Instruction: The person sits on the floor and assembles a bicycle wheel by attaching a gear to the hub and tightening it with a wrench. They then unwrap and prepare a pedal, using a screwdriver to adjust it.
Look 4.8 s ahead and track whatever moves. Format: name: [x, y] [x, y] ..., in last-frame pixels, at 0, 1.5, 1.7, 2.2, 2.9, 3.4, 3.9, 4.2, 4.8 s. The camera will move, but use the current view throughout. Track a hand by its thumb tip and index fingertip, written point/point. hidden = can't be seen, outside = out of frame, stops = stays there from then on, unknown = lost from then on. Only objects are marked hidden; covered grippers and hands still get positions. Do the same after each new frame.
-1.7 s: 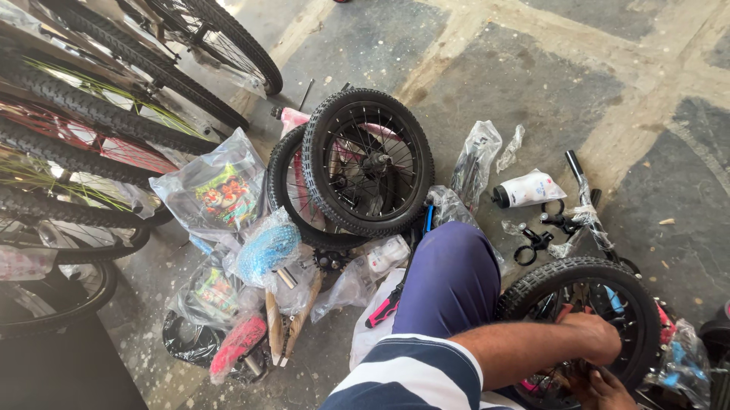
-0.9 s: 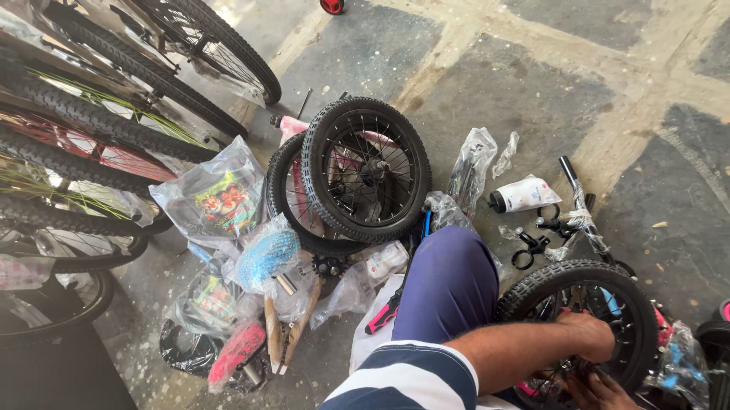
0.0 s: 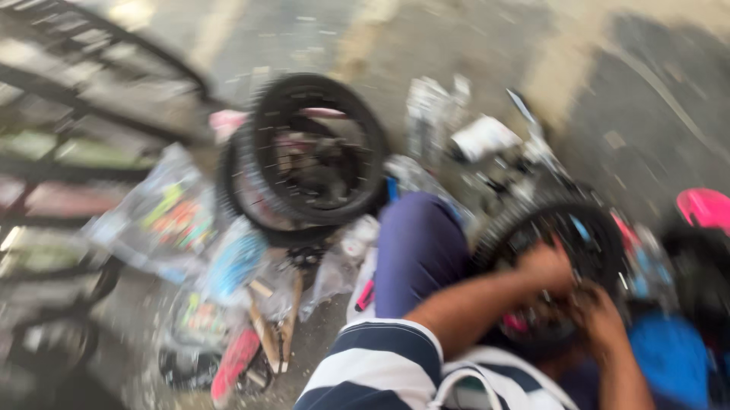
small black bicycle wheel: [550, 273] [538, 240] [540, 240] [536, 241] [536, 238] [534, 237] [533, 246] [536, 254] [539, 256]
freewheel gear: hidden [555, 259] [555, 263] [555, 267] [554, 258] [548, 259] [559, 266] [566, 270] [556, 281]
left hand: [564, 285]/[548, 237] [557, 256]/[539, 245] [564, 252]/[548, 234] [558, 243]/[549, 235] [547, 260]/[533, 249] [556, 251]/[540, 242] [545, 260]/[528, 247] [552, 266]/[539, 254] [552, 269]/[542, 258]
right hand: [568, 290]/[569, 273] [564, 269]/[566, 257] [563, 272]/[561, 263] [562, 272]/[555, 265] [565, 258]/[563, 250] [560, 264]/[559, 257] [554, 265]/[550, 262] [550, 282]/[565, 254] [540, 289]/[556, 250]

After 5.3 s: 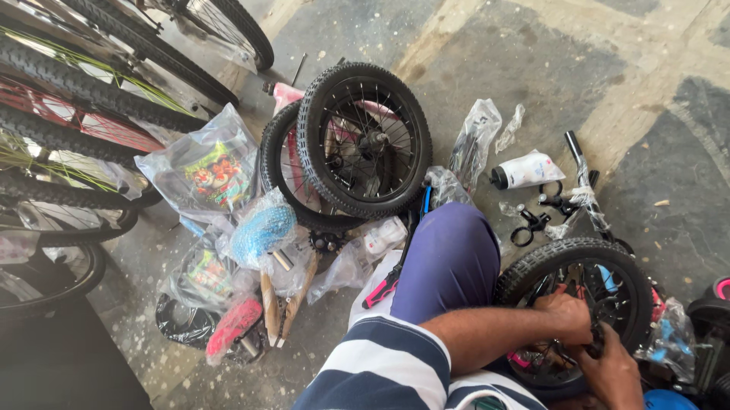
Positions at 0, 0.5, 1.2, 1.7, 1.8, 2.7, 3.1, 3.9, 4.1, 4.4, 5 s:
freewheel gear: [593, 341] [595, 343] [592, 351] [596, 342] [597, 345] [575, 344] [587, 343] [588, 335] stops
left hand: [583, 339]/[571, 322] [588, 340]/[574, 327] [592, 341]/[578, 324] [592, 338]/[578, 320] [593, 336]/[584, 322] [591, 327]/[587, 319] [585, 335]/[576, 319] [582, 327]/[570, 310] [589, 326]/[568, 304] [582, 322]/[566, 305] [589, 334]/[576, 319]
right hand: [570, 346]/[603, 320] [567, 350]/[609, 320] [569, 359]/[599, 322] [573, 345]/[610, 326] [572, 344]/[606, 324] [591, 343]/[581, 332] [605, 337]/[596, 326] [593, 336]/[589, 325] [595, 333]/[590, 323] [596, 337]/[593, 329] [600, 338]/[598, 327]

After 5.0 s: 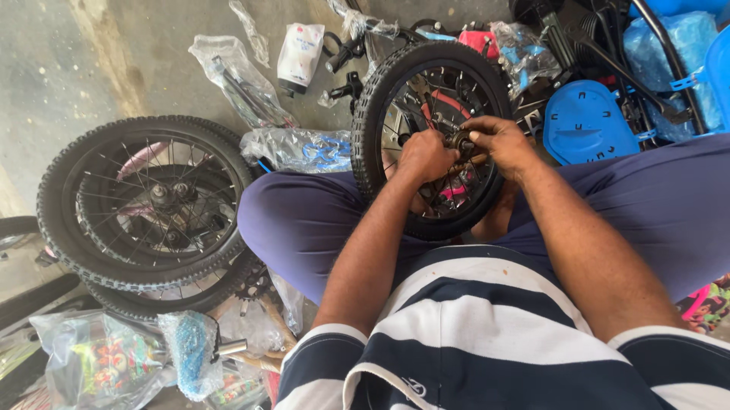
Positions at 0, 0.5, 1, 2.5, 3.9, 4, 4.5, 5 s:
left hand: [455, 149]/[441, 145] [449, 141]/[438, 137] [455, 138]/[438, 134] [425, 117]/[411, 105] [457, 123]/[439, 118] [457, 122]/[439, 117] [459, 124]/[441, 120] [451, 125]/[433, 126]
right hand: [471, 135]/[464, 127] [473, 137]/[468, 134] [467, 158]/[475, 126] [457, 166]/[465, 116] [471, 136]/[462, 136] stops

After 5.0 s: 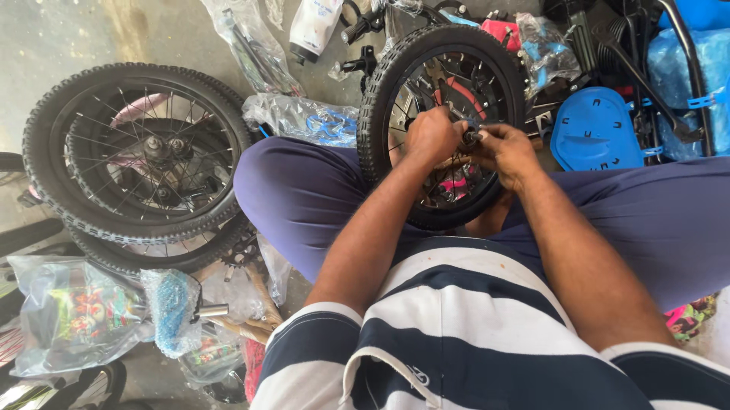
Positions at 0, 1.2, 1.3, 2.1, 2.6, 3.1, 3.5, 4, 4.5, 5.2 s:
small black bicycle wheel: [443, 126] [435, 130] [434, 128] [449, 121] [446, 126] [442, 129] [439, 133] [441, 134] [431, 151] outside
freewheel gear: [471, 137] [472, 138] [470, 135] [476, 136] [472, 139] [471, 139] [470, 142] [473, 137] [476, 131] [285, 132]
small metal wrench: [461, 118] [380, 70] [371, 72] hidden hidden hidden hidden hidden hidden hidden
left hand: [463, 122]/[445, 121] [406, 70]/[385, 62] [406, 71]/[385, 63] [411, 98]/[381, 81] [409, 99]/[378, 80] [410, 98]/[380, 79] [408, 100]/[378, 81] [403, 93]/[379, 81] [406, 97]/[368, 105] [172, 170]/[120, 147]
right hand: [481, 132]/[478, 128] [457, 139]/[488, 106] [457, 148]/[483, 106] [457, 150]/[482, 103] [464, 164]/[479, 109] [455, 155]/[478, 102] [468, 165]/[471, 112] [449, 177]/[451, 149] [463, 135]/[475, 114] [507, 33]/[517, 16]

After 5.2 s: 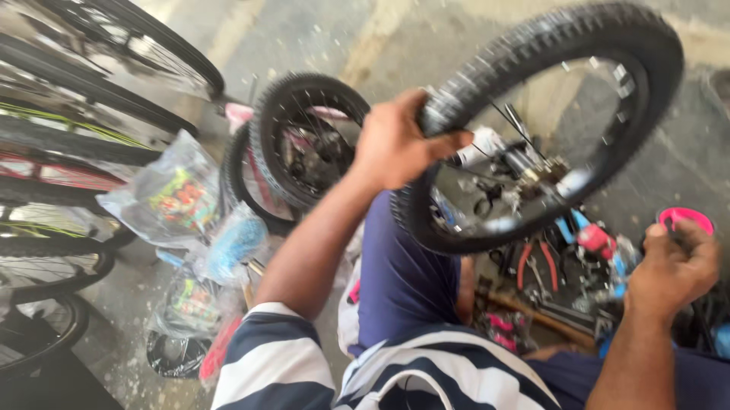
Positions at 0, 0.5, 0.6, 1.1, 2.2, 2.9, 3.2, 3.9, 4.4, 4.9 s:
small black bicycle wheel: [536, 131] [243, 144] [210, 217] [263, 315] [266, 312] [273, 300] [295, 265] stops
freewheel gear: [549, 174] [319, 172] [289, 231] hidden hidden hidden hidden hidden hidden hidden
handlebar with brake levers: [534, 154] [534, 154] [534, 154] [534, 154] [534, 154] [534, 154] [534, 154] [534, 154] [530, 169] [716, 240]
left hand: [472, 143]/[435, 110] [237, 156]/[162, 126] [227, 217]/[173, 196] [260, 300]/[235, 291] [375, 277]/[370, 274] [361, 281]/[355, 266] [349, 239]/[345, 227] [524, 156]/[516, 142] [526, 149]/[516, 137] [537, 148]/[528, 134]
right hand: [658, 237]/[673, 232] [625, 220]/[639, 210] [607, 220]/[612, 212] [579, 231]/[589, 227] [556, 258]/[572, 251] [501, 268]/[514, 247] [501, 273]/[515, 253] [515, 201]/[572, 161] [524, 202]/[545, 181] [692, 246]/[716, 233]

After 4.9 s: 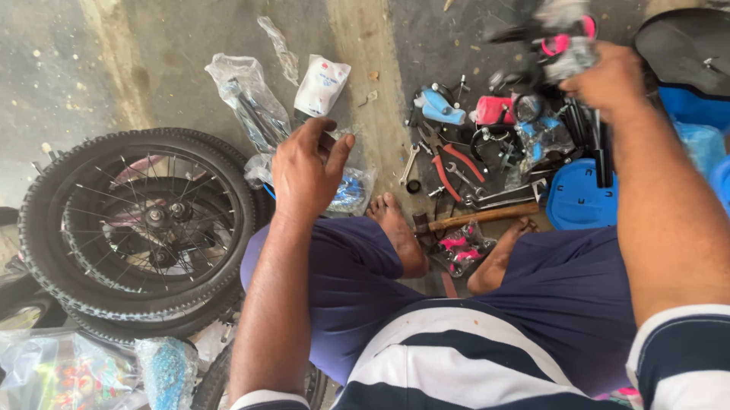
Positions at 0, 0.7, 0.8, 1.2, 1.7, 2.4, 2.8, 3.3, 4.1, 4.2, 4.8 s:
handlebar with brake levers: [576, 63] [609, 81] [609, 81] [609, 81] [609, 81] hidden hidden hidden hidden hidden hidden
wrapped light blue grips: [440, 107] [440, 107] [429, 107] [443, 118] [541, 109] [507, 117] stops
white water bottle: [321, 88] [321, 88] [321, 88] [321, 88] [321, 88] [326, 86] [263, 113] [246, 151] [262, 198] stops
long clear bag of metal parts: [250, 102] [250, 102] [250, 102] [250, 102] [250, 102] [250, 102] [250, 102] [250, 102] [266, 100] [268, 85] [237, 164]
left hand: [351, 140]/[332, 128] [342, 146]/[323, 136] [339, 147]/[321, 136] [325, 146]/[307, 136] [296, 133]/[279, 128] [332, 112]/[298, 87] [294, 130]/[253, 137] [266, 169]/[232, 144] [268, 135]/[269, 136] [273, 131]/[272, 131] [252, 183]/[251, 170]
right hand: [559, 85]/[572, 55] [466, 118]/[464, 90] [443, 133]/[435, 109] [459, 136]/[459, 132] [522, 155]/[531, 132] [457, 221]/[458, 186] [447, 225]/[447, 188] [444, 231]/[441, 194] [451, 226]/[444, 190] [451, 218]/[445, 180] [420, 238]/[418, 176]

